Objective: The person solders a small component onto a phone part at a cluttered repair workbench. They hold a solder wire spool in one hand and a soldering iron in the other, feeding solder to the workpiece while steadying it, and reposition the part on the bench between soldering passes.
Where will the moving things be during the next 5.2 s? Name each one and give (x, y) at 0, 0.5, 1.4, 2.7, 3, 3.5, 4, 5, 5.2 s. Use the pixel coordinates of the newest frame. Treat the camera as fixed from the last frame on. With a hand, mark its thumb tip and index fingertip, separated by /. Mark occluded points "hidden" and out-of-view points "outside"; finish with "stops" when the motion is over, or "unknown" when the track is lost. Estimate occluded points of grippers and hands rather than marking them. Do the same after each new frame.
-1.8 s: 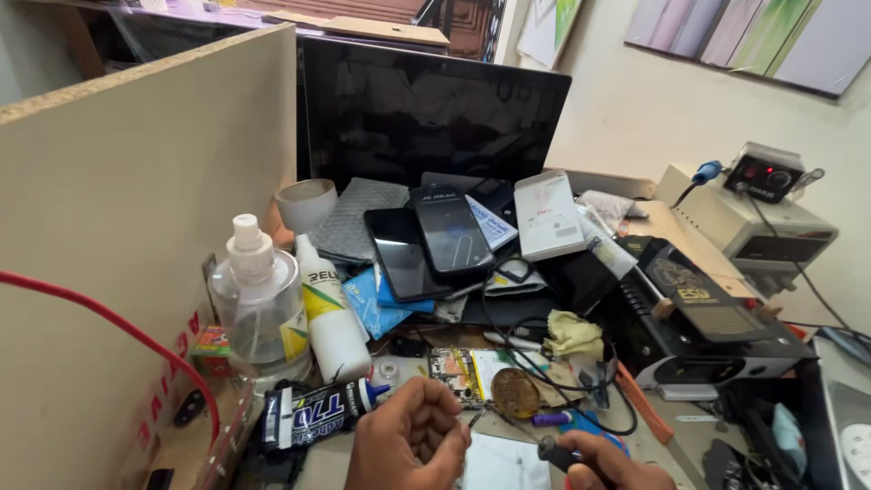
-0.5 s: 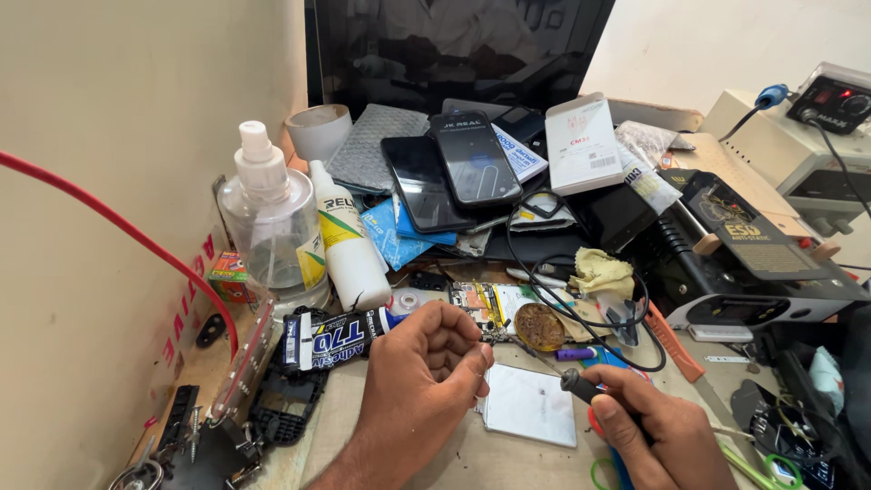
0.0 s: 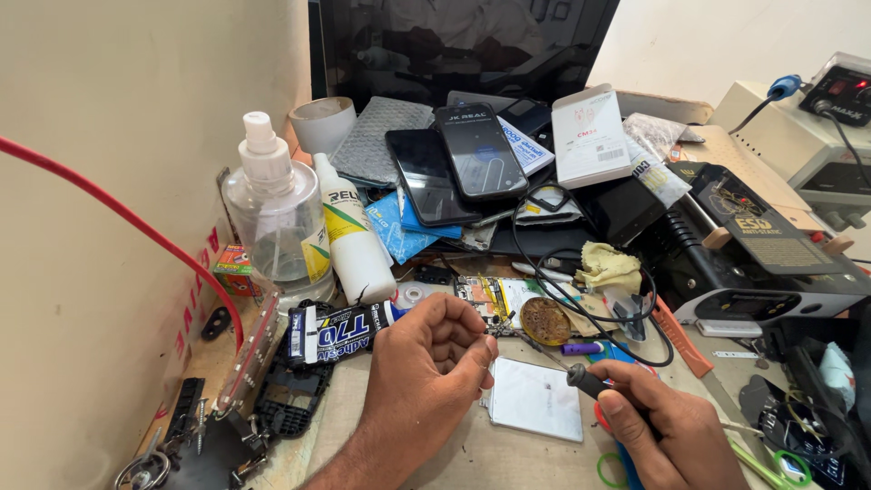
right hand: (603, 396)/(597, 369) (606, 398)/(598, 374) (610, 402)/(601, 378) (615, 403)/(602, 377) (618, 407)/(608, 379) stops

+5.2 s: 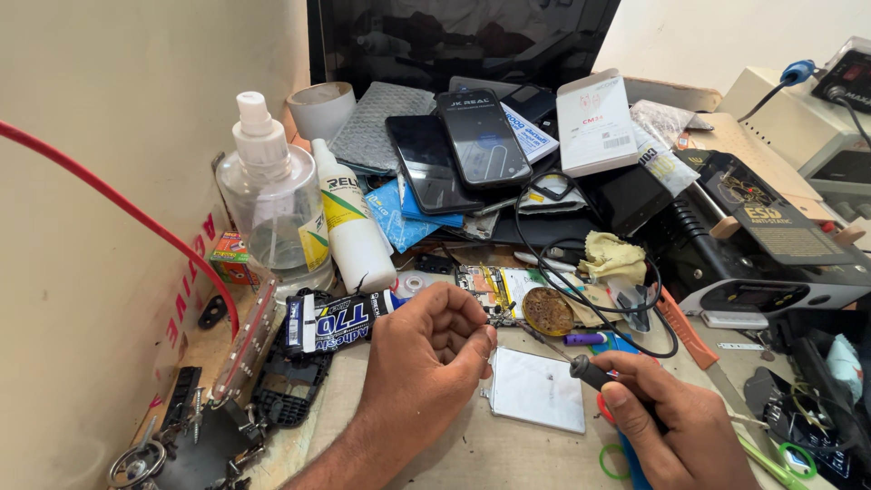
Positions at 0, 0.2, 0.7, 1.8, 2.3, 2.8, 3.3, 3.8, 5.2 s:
right hand: (611, 392)/(603, 366) (612, 389)/(603, 363) (612, 391)/(603, 364) (609, 389)/(601, 363) (606, 389)/(600, 362) (609, 388)/(602, 362) (610, 390)/(604, 360) (604, 389)/(602, 354) (596, 400)/(611, 369)

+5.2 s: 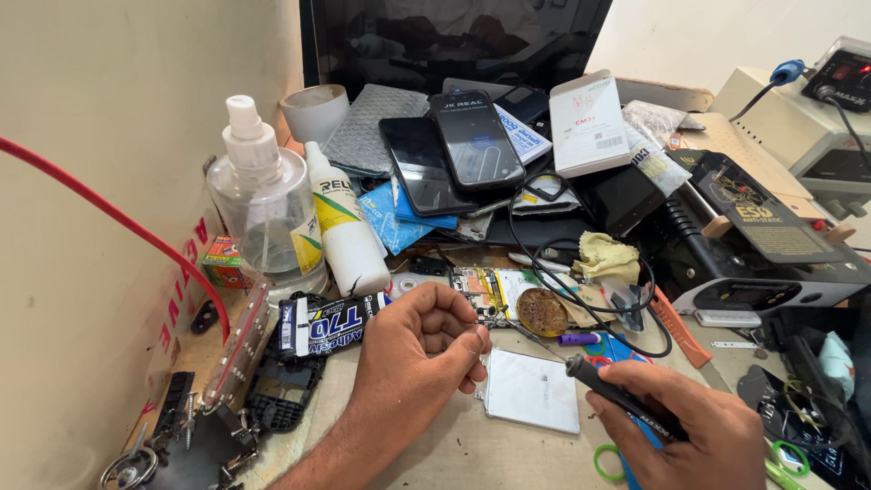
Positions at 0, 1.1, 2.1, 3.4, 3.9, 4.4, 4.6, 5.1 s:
black-handled soldering iron: (585, 373) (592, 371) (590, 375) hidden hidden hidden (604, 375) (597, 386)
thin battery circuit strip: (486, 324) (480, 322) (484, 321) hidden hidden (517, 339) (523, 347) (516, 346)
right hand: (596, 400)/(610, 370) (597, 399)/(613, 378) (604, 405)/(610, 390) unknown

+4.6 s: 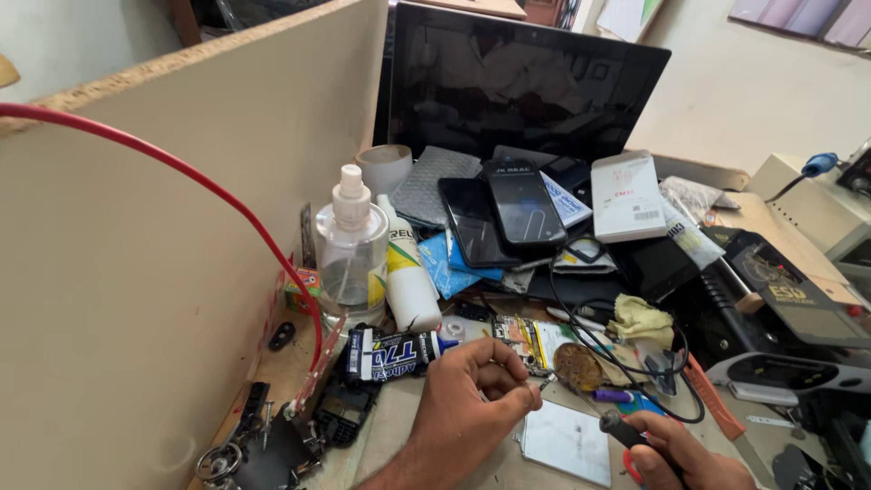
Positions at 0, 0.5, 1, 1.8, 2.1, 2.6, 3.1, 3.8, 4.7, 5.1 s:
black-handled soldering iron: (621, 430) (611, 437) (614, 437) (608, 439) (608, 439) (603, 440) (612, 432) (615, 431) (624, 423) (622, 424)
thin battery circuit strip: (543, 385) (537, 384) (535, 381) (534, 380) (534, 381) (531, 381) (529, 379) (523, 375) (527, 381) (502, 396)
left hand: (533, 390)/(520, 384) (527, 390)/(515, 382) (527, 387)/(516, 382) (525, 386)/(510, 384) (523, 387)/(507, 385) (522, 387)/(506, 386) (522, 384)/(506, 382) (516, 379)/(501, 376) (524, 387)/(510, 387) (509, 413)/(505, 407)
right hand: (635, 439)/(640, 419) (626, 452)/(627, 419) (630, 455)/(628, 423) (629, 460)/(623, 427) (628, 461)/(621, 428) (620, 458)/(618, 421) (620, 449)/(628, 417) (630, 458)/(636, 431) (634, 450)/(652, 420) (630, 452)/(645, 416)

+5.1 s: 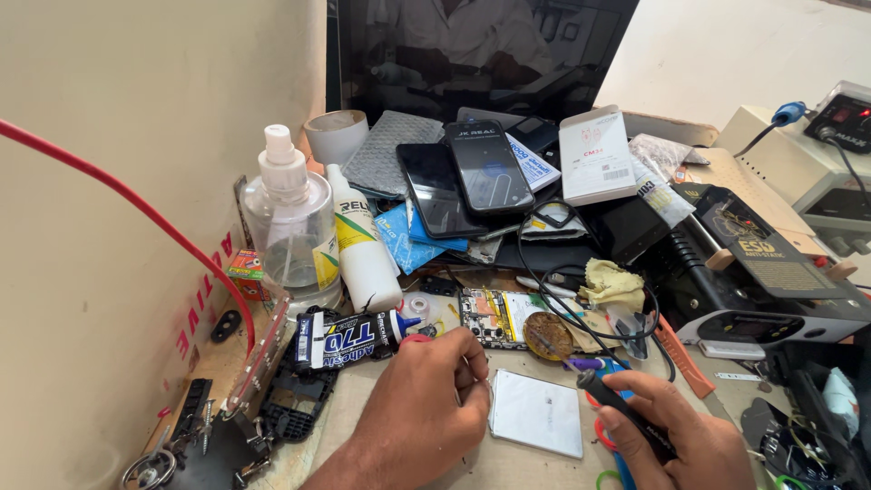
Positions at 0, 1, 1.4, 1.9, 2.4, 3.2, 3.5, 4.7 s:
black-handled soldering iron: (597, 388) (580, 383) (549, 368) (548, 369) (550, 367) (556, 353) (550, 364) (566, 356)
thin battery circuit strip: (471, 370) (470, 396) (474, 392) (477, 401) stops
left hand: (479, 387)/(474, 381) (470, 433)/(455, 409) (472, 430)/(457, 404) (472, 426)/(465, 415) (467, 434)/(467, 412) (469, 436)/(451, 414) (469, 436)/(453, 414) (470, 439)/(458, 403)
right hand: (606, 415)/(620, 378) (611, 424)/(589, 412) (544, 463)/(549, 392) (542, 459)/(544, 395) (542, 459)/(546, 391) (543, 455)/(556, 384) (544, 452)/(551, 393) (547, 455)/(564, 381)

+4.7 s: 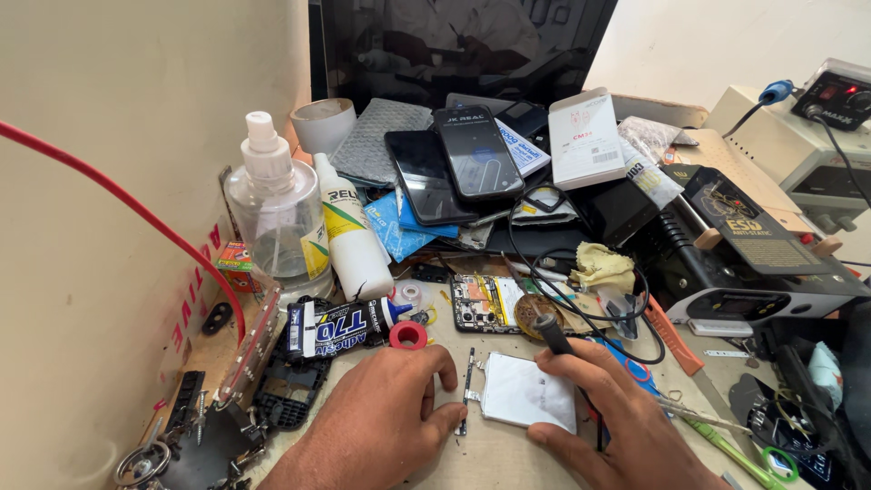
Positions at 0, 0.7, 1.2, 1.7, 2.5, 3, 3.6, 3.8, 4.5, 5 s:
black-handled soldering iron: (553, 335) (549, 330) (548, 327) (626, 310) (550, 321) (557, 326) (556, 329) (556, 329) (547, 328) (545, 327)
left hand: (457, 420)/(445, 385) (458, 419)/(459, 377) (459, 418)/(465, 381) (454, 417)/(460, 379) (464, 421)/(451, 378) stops
right hand: (535, 434)/(550, 360) (533, 429)/(547, 357) (531, 430)/(541, 353) (609, 359)/(614, 330) (591, 302)/(561, 308) (602, 297)/(569, 313) (602, 296)/(569, 315) (599, 296)/(569, 315) (587, 298)/(558, 316) (583, 300)/(555, 317)

